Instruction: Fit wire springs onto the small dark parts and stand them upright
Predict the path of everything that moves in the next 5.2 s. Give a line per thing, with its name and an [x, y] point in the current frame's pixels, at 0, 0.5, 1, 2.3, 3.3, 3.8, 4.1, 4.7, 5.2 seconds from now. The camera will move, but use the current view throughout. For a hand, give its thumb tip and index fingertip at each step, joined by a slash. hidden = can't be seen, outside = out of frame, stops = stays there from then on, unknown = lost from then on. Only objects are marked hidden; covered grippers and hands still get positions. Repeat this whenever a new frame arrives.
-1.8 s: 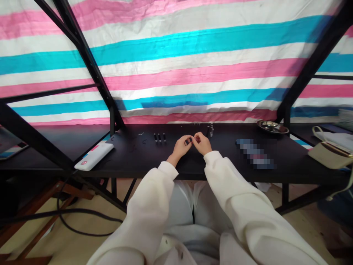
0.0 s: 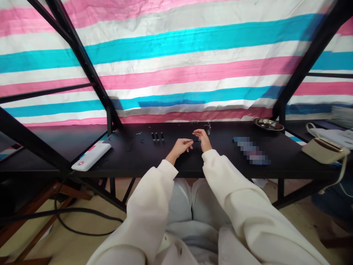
small dark cylindrical part: [191, 141] [191, 143] [189, 141] [167, 135] stops
small dark cylindrical part: [206, 131] [206, 131] [206, 131] [206, 131] [206, 131] [205, 131] [205, 131] [194, 134] [187, 137]
left hand: [194, 142]/[194, 141] [194, 144]/[195, 143] [195, 143]/[193, 144] [169, 139]/[167, 140] [178, 141]/[176, 146] [178, 141]/[176, 146] [178, 141]/[176, 145] [188, 141]/[187, 133] [188, 137]/[188, 136]
right hand: [199, 138]/[196, 132] [198, 136]/[194, 133] [195, 138]/[192, 131] [212, 133]/[209, 130] [212, 130]/[211, 129] [207, 132]/[205, 129] [205, 133]/[204, 129] [195, 134]/[193, 133] [191, 136]/[191, 134]

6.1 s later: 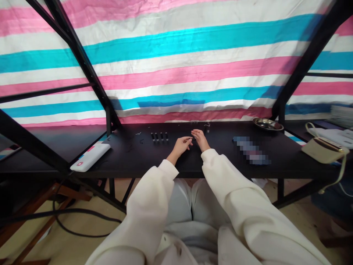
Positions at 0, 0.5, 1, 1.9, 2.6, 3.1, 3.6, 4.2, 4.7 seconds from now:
small dark cylindrical part: [191, 139] [189, 140] [173, 136] [172, 136] hidden hidden hidden [171, 134] [171, 137]
left hand: [192, 140]/[193, 138] [193, 142]/[192, 141] [177, 140]/[176, 139] [175, 138]/[171, 140] [176, 135]/[176, 133] [175, 133]/[176, 133] [176, 128]/[176, 126] [171, 138]/[169, 139] [171, 140]/[170, 139]
right hand: [197, 132]/[194, 131] [196, 134]/[192, 128] [196, 135]/[193, 129] [196, 136]/[193, 131] [194, 137]/[191, 132] [193, 138]/[191, 133] [193, 138]/[190, 135] [172, 137]/[175, 135] [174, 138]/[175, 138]

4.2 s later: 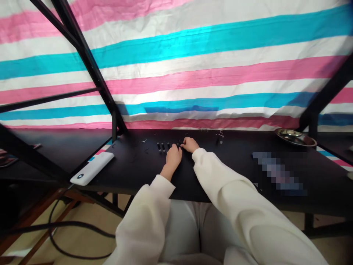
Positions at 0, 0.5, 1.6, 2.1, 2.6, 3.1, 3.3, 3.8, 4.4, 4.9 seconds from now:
small dark cylindrical part: [221, 141] [221, 141] [221, 141] [221, 141] [221, 141] [221, 141] [221, 141] [213, 144] [200, 151] [201, 149]
left hand: [180, 148]/[178, 149] [180, 151]/[178, 150] [177, 151]/[175, 151] [177, 151]/[175, 152] [187, 150]/[184, 156] [189, 151]/[186, 159] [189, 152]/[186, 159] [195, 154]/[195, 155] [200, 153]/[201, 149] [197, 148]/[194, 147]
right hand: [180, 146]/[183, 145] [183, 149]/[184, 148] [180, 151]/[182, 153] [180, 152]/[181, 151] [187, 155]/[188, 153] [220, 149]/[225, 145] [216, 144]/[221, 141] [210, 146]/[212, 145] [201, 154]/[201, 153] [203, 151]/[201, 149]

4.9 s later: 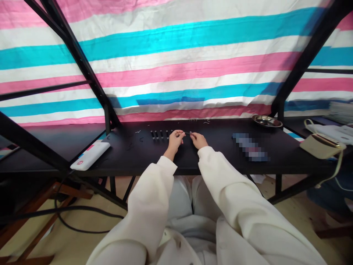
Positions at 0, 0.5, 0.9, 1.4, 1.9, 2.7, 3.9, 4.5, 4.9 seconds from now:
small dark cylindrical part: [189, 134] [189, 134] [191, 135] [190, 136] [190, 136] [181, 134] [177, 133] stops
left hand: [185, 133]/[183, 133] [185, 132]/[182, 132] [186, 133]/[184, 133] [189, 136]/[186, 136] [189, 137]/[186, 137] [161, 129]/[169, 132] [188, 137]/[188, 140] [193, 145]/[196, 140] [191, 144]/[195, 141]
right hand: [191, 136]/[189, 135] [191, 137]/[189, 135] [193, 137]/[193, 133] [190, 140]/[190, 131] [189, 140]/[189, 133] [179, 137]/[180, 137] [191, 142]/[194, 139] [198, 141]/[199, 136] unknown

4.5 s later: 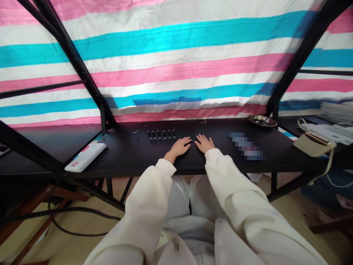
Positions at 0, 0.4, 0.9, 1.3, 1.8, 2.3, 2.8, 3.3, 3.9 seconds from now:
small dark cylindrical part: [174, 133] [174, 133] [174, 133] [174, 133] [174, 133] [174, 133] [186, 137] stops

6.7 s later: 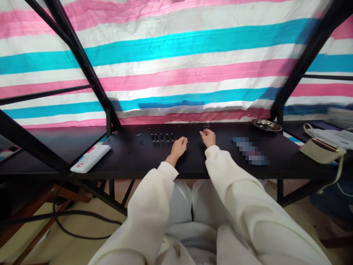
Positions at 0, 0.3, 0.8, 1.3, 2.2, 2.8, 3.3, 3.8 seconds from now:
small dark cylindrical part: [172, 137] [172, 137] [172, 137] [172, 137] [172, 137] [189, 143] stops
left hand: [186, 139]/[187, 144] [187, 140]/[187, 145] [187, 140]/[187, 145] [186, 139]/[186, 144] [176, 139]/[173, 134] [187, 139]/[187, 138] stops
right hand: [200, 132]/[201, 133] [204, 131]/[205, 131] [205, 132]/[205, 132] [205, 136]/[207, 134] [200, 145]/[200, 146] [192, 137]/[193, 139] stops

